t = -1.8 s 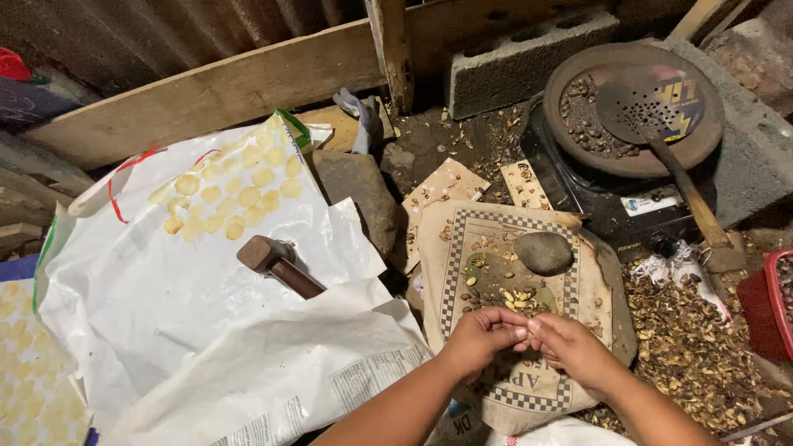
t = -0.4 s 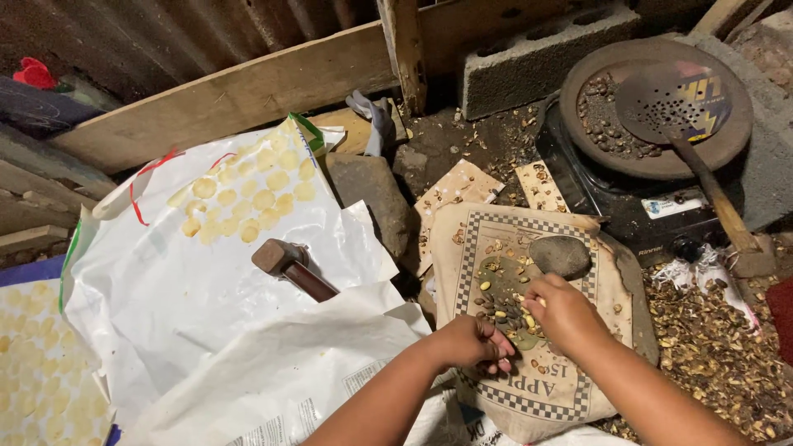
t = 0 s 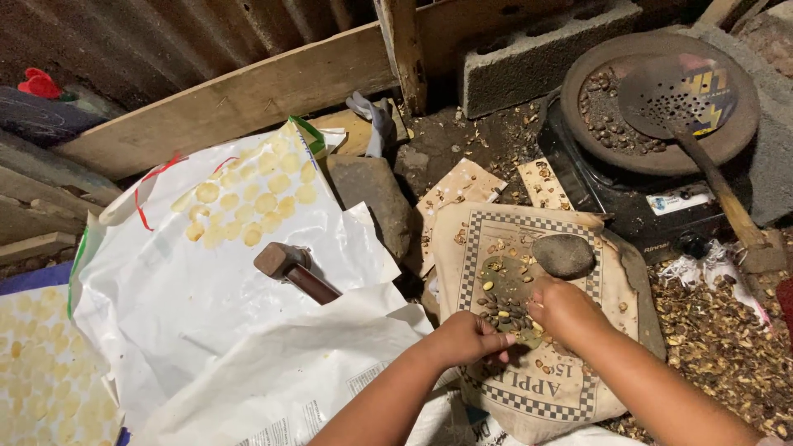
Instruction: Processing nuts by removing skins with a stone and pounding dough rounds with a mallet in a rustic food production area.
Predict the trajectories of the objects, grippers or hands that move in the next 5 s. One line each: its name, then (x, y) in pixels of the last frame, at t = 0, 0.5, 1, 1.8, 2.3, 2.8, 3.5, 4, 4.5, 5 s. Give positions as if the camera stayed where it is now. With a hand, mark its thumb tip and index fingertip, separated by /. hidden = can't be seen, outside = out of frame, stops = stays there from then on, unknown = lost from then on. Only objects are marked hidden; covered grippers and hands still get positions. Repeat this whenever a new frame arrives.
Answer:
square-headed brown mallet: (294, 270) (294, 270) (294, 270) (294, 270) (294, 270) (294, 270) (287, 263) (243, 243) (219, 238) (210, 231)
handful of peeled yellow nut kernels: (513, 318) (545, 320) (572, 309) (458, 305) (460, 311) (421, 289) hidden hidden hidden hidden
left hand: (510, 342)/(500, 359) (493, 322)/(505, 320) (492, 299)/(491, 288) (464, 289)/(467, 296) (461, 287)/(481, 291) (449, 275)/(473, 266) (196, 273)/(205, 260) (221, 253)/(220, 254) (197, 270)/(195, 259) (197, 290)/(199, 274)
right hand: (532, 309)/(538, 305) (549, 318)/(545, 316) (555, 326)/(549, 313) (513, 324)/(497, 317) (506, 299)/(498, 284) (470, 289)/(472, 259) (290, 276)/(309, 259) (247, 252)/(269, 247) (223, 251)/(251, 237) (214, 244)/(241, 227)

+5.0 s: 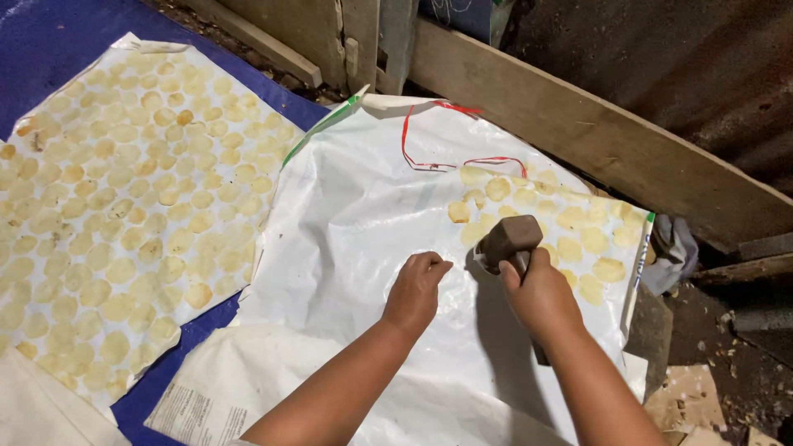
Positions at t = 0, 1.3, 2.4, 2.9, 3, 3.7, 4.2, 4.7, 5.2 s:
square-headed brown mallet: (517, 258) (521, 256) (480, 268) (545, 193) (486, 221) (493, 244) (470, 269) (481, 256) (496, 241)
left hand: (433, 278)/(449, 267) (427, 270)/(434, 261) (422, 267)/(422, 262) (434, 236)/(439, 236) (425, 237)/(428, 240) (436, 272)/(433, 267) (417, 268)/(420, 261) (409, 276)/(412, 266) (419, 258)/(424, 246)
right hand: (503, 268)/(529, 271) (508, 268)/(537, 268) (472, 282)/(499, 276) (519, 203)/(550, 196) (473, 238)/(496, 237) (472, 256)/(501, 260) (463, 282)/(489, 280) (474, 271)/(497, 268) (483, 254)/(503, 259)

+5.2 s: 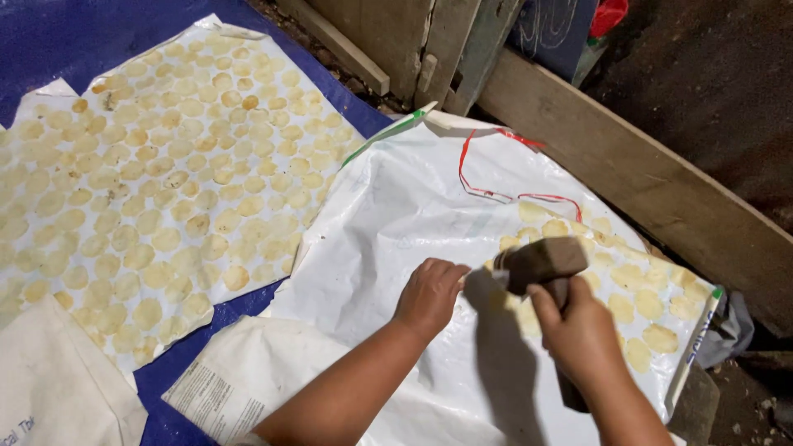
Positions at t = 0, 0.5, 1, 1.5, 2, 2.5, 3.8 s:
square-headed brown mallet: (551, 282) (488, 290) (513, 283) (489, 320) (497, 314) (485, 326) (589, 423)
handful of peeled yellow nut kernels: hidden (432, 288) (435, 295) (438, 302) (440, 309) hidden hidden
left hand: (460, 285)/(467, 273) (427, 298)/(436, 285) (452, 308)/(462, 297) (431, 320)/(438, 310) (439, 313)/(444, 296) (435, 301)/(439, 271) (463, 263)/(452, 246)
right hand: (535, 293)/(552, 301) (480, 301)/(505, 302) (501, 294)/(520, 297) (479, 336)/(506, 336) (487, 324)/(509, 325) (479, 341)/(505, 337) (570, 434)/(606, 421)

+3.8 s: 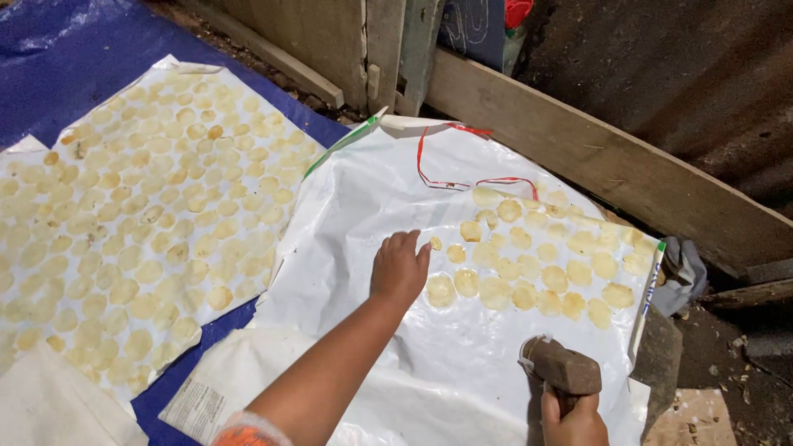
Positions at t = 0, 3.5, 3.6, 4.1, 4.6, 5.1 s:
right hand: (551, 396)/(583, 380) outside outside outside outside outside

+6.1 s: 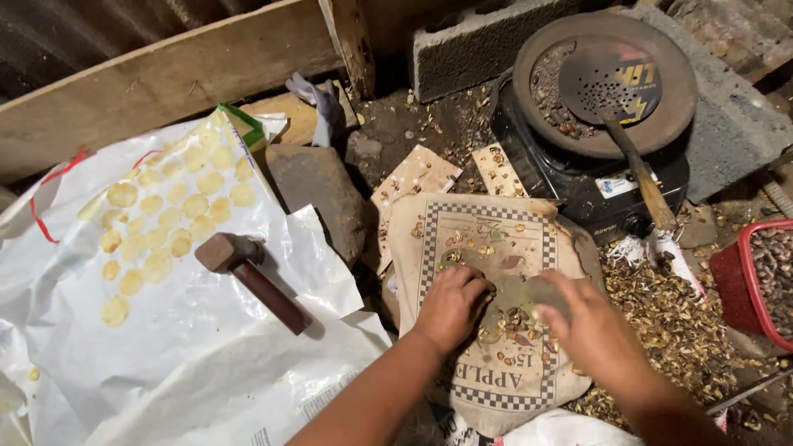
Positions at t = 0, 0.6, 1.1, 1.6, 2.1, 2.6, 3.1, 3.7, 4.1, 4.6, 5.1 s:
round grey stone: (548, 297) (518, 306) (514, 289) (525, 302) (510, 276) (514, 283) (508, 279) (491, 282) (496, 268) (504, 285) (487, 270)
left hand: (483, 300)/(485, 287) (489, 297)/(486, 292) (474, 301)/(478, 282) (487, 300)/(484, 288) (470, 297)/(473, 279) (475, 295)/(476, 277) (467, 289)/(469, 280) (461, 290)/(463, 275) (462, 297)/(457, 287) (470, 287)/(465, 276) (453, 296)/(458, 283)
right hand: (541, 308)/(540, 273) (511, 319)/(517, 287) (510, 301)/(504, 267) (520, 310)/(518, 276) (505, 286)/(503, 255) (510, 300)/(511, 264) (510, 288)/(509, 260) (492, 295)/(490, 264) (494, 280)/(496, 255) (499, 290)/(504, 255) (482, 276)/(488, 243)

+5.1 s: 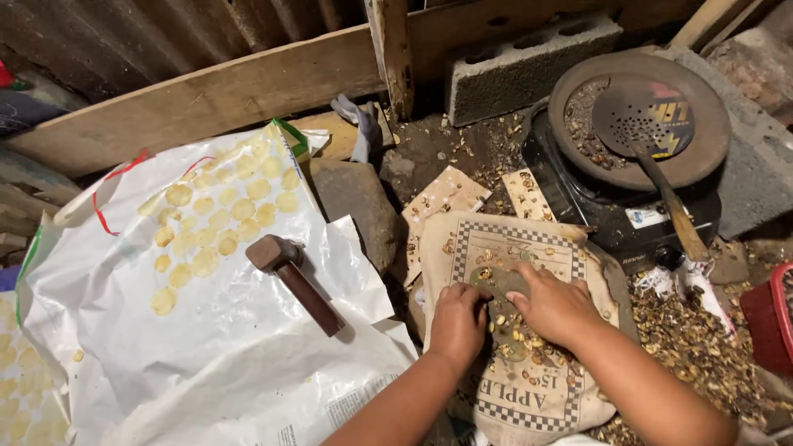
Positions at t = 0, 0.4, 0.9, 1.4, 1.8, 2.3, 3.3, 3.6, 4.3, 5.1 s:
round grey stone: (514, 284) (529, 297) (508, 278) (558, 291) (526, 280) (532, 280) (584, 289) stops
left hand: (480, 306)/(486, 294) (493, 296)/(497, 272) (463, 303)/(473, 287) (480, 296)/(473, 295) (488, 286)/(495, 278) (480, 302)/(505, 289) (473, 364)/(488, 358) (482, 342)/(484, 343) (471, 325)/(484, 322) (473, 319)/(478, 333)
right hand: (510, 289)/(517, 258) (530, 310)/(538, 277) (510, 289)/(508, 261) (553, 301)/(562, 273) (526, 299)/(523, 264) (533, 289)/(538, 267) (535, 300)/(527, 286) (546, 313)/(545, 324) (526, 309)/(524, 322) (505, 321)/(510, 325)

